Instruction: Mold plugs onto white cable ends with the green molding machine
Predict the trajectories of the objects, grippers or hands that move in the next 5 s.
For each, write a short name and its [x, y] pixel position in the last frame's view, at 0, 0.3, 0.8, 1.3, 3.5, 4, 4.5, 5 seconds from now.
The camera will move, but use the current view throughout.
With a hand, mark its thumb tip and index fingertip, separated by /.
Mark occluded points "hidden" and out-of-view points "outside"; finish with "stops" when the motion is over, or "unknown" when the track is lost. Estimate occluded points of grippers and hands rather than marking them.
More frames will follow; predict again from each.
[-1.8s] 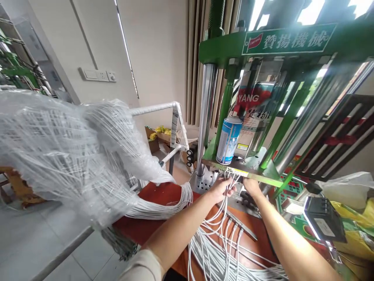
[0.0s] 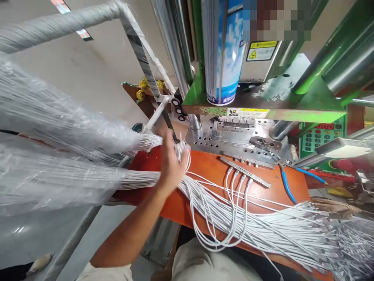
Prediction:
bunch of four white cables: [237, 195] [233, 185] [238, 144] [240, 140] [236, 148] stops
bunch of four white cables: hidden hidden hidden hidden hidden [225, 187] [219, 178] [254, 254]
left hand: [189, 146]/[185, 136] [259, 223]/[249, 190] [247, 149]/[238, 153] [236, 134]/[241, 127] [217, 250]/[220, 243] [214, 196]/[211, 178] [212, 179]/[199, 182] [227, 250]/[224, 256]

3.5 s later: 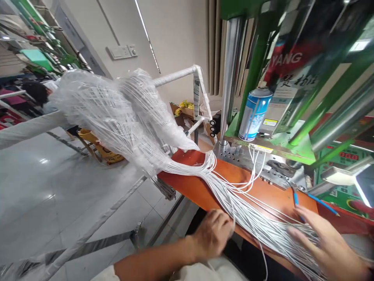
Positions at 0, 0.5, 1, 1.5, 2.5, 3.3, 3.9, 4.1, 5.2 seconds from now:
metal connector holder bar: [272, 179] [272, 179] [272, 179] [272, 179] [268, 186] stops
bunch of four white cables: hidden [241, 189] [237, 182] [259, 234] [255, 193] [253, 194] [255, 189] [255, 190] [255, 193]
left hand: [228, 235]/[231, 230] [232, 193]/[231, 181] [232, 182]/[221, 182] [239, 228]/[236, 232] [270, 188]/[261, 191] [268, 191]/[262, 197] [270, 186]/[262, 193] [272, 187]/[262, 193] [255, 174]/[253, 180]
right hand: [286, 229]/[286, 208] [249, 193]/[249, 199] [243, 185]/[244, 194] [293, 252]/[302, 273] [279, 197]/[272, 194] [276, 196]/[272, 197] [278, 194]/[273, 193] [275, 196]/[271, 195] [278, 195]/[275, 191]

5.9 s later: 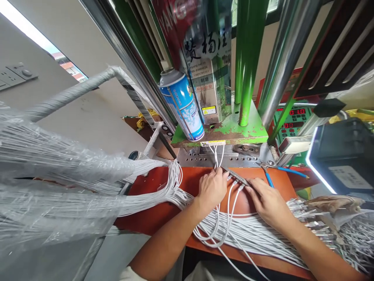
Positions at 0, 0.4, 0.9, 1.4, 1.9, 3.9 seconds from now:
bunch of four white cables: [217, 155] [217, 155] [217, 155] [217, 155] [217, 159] [212, 149]
left hand: [226, 175]/[224, 180] [232, 189]/[229, 194] [236, 195]/[236, 201] [239, 192]/[236, 198] [222, 144]/[222, 149] [218, 143]/[221, 150]
right hand: [247, 188]/[244, 186] [248, 188]/[243, 186] [247, 188]/[244, 187] [246, 189]/[243, 189] [245, 187]/[242, 186] [220, 124]/[223, 120]

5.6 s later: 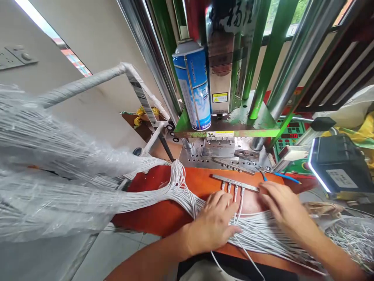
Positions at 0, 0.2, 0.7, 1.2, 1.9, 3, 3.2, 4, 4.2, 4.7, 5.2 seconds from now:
bunch of four white cables: [231, 199] [230, 196] [225, 156] [223, 155] [220, 165] [223, 161] stops
bunch of four white cables: hidden hidden hidden hidden hidden hidden hidden [207, 205] [209, 201] [215, 201] [239, 270]
left hand: [241, 227]/[240, 207] [249, 230]/[242, 212] [227, 151]/[222, 156] [221, 148]/[224, 144] [218, 151]/[220, 148] [162, 225]/[174, 206] [162, 223]/[174, 205] [207, 201]/[202, 203] [213, 203]/[207, 201] [219, 209]/[219, 190] outside
right hand: [267, 197]/[261, 188] [247, 185]/[244, 184] [225, 127]/[227, 125] [227, 132]/[226, 131] [222, 149]/[220, 147] unknown

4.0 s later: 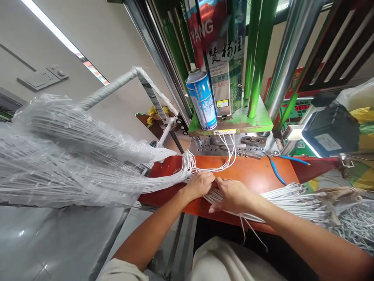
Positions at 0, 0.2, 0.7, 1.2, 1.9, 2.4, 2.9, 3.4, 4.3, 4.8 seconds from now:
metal connector holder bar: [248, 152] [248, 152] [248, 152] [248, 152] [248, 158] [247, 168] stops
bunch of four white cables: [215, 186] [217, 181] [221, 180] [243, 232] [232, 179] [237, 179] [239, 180] [236, 181] stops
left hand: [215, 183]/[211, 185] [221, 183]/[215, 182] [225, 186]/[225, 172] [246, 248]/[245, 243] [242, 167]/[241, 173] [252, 172]/[245, 179] [251, 170]/[247, 177] [246, 167]/[242, 175] [244, 168]/[239, 173] [238, 165]/[232, 176]
right hand: [211, 205]/[217, 188] [216, 184]/[224, 189] [222, 181]/[229, 189] unknown

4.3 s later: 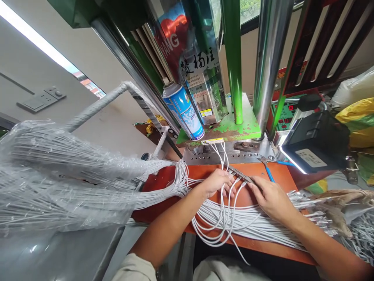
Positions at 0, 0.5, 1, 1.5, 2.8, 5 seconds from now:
metal connector holder bar: [241, 176] [240, 174] [240, 176] [240, 177] [239, 180] [218, 186]
bunch of four white cables: [230, 194] [229, 194] [229, 195] [230, 196] [225, 202] [225, 202]
left hand: [237, 178]/[233, 183] [231, 174]/[226, 186] [229, 174]/[226, 183] [234, 187]/[229, 189] [225, 158]/[220, 159] [210, 136]/[217, 141]
right hand: [250, 184]/[247, 184] [249, 184]/[247, 183] [248, 188]/[245, 186] [249, 185]/[246, 185] [246, 185]/[244, 185] [220, 127]/[223, 121]

